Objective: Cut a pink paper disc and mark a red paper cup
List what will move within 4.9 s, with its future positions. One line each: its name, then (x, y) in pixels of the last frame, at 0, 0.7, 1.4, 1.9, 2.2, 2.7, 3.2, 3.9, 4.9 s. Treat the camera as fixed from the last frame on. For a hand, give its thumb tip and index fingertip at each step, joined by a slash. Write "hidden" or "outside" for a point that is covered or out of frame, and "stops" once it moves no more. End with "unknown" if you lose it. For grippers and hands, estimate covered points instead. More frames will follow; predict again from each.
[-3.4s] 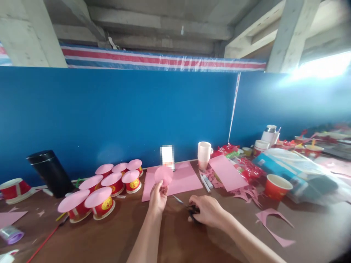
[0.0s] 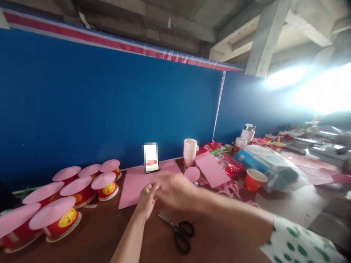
red paper cup with gold emblem: hidden (190, 144) (193, 137) (171, 168) (168, 181) (159, 188) (152, 191) stops
left hand: (160, 184)/(160, 182) (159, 183)/(160, 182) (160, 183)/(160, 182) (159, 183)/(160, 179) (171, 186)/(169, 178) (162, 192)/(161, 185) (162, 194)/(156, 190) stops

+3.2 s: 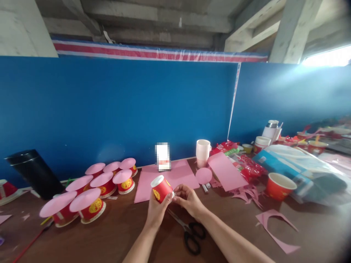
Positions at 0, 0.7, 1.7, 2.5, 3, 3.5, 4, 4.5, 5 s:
right hand: (175, 198)/(176, 192) (172, 201)/(172, 189) (172, 202)/(173, 190) (172, 202)/(172, 190) (172, 202)/(172, 190) (171, 204)/(172, 190) (170, 206)/(174, 187) stops

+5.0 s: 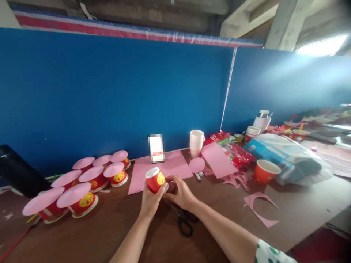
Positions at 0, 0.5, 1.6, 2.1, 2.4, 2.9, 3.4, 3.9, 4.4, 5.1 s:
pink paper disc: (197, 165) (197, 165) (197, 165) (195, 163) (196, 155) (195, 163) stops
white marker pen: hidden hidden (195, 175) (195, 175) (195, 175) (195, 175) (194, 175) (194, 178) (177, 175) (170, 174)
right hand: (164, 196)/(166, 181) (164, 196)/(166, 181) (203, 167)/(197, 162) (203, 162)/(203, 164) (201, 158)/(200, 159) (201, 170)/(199, 169) (200, 179)/(199, 175) (203, 184)/(200, 183) (183, 185)/(183, 186) (173, 183)/(173, 183)

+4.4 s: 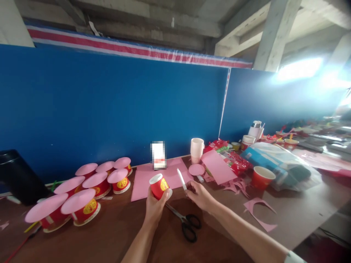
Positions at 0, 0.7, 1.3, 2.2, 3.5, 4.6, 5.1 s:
white marker pen: (182, 180) (176, 179) stops
left hand: (168, 188)/(161, 184) (169, 188)/(163, 183) (170, 186)/(165, 183) (170, 185)/(165, 182) (170, 189)/(164, 183) (165, 188)/(161, 182) (157, 186)/(158, 182)
right hand: (186, 191)/(186, 191) (176, 189)/(177, 189) stops

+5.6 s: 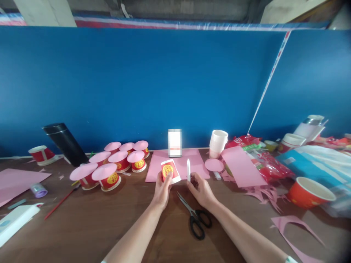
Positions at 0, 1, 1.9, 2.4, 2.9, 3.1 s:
white marker pen: (189, 170) (191, 167) (197, 183) stops
right hand: (189, 182)/(188, 181) (192, 182)/(186, 174) (196, 185)/(191, 181) (192, 186)/(190, 183) stops

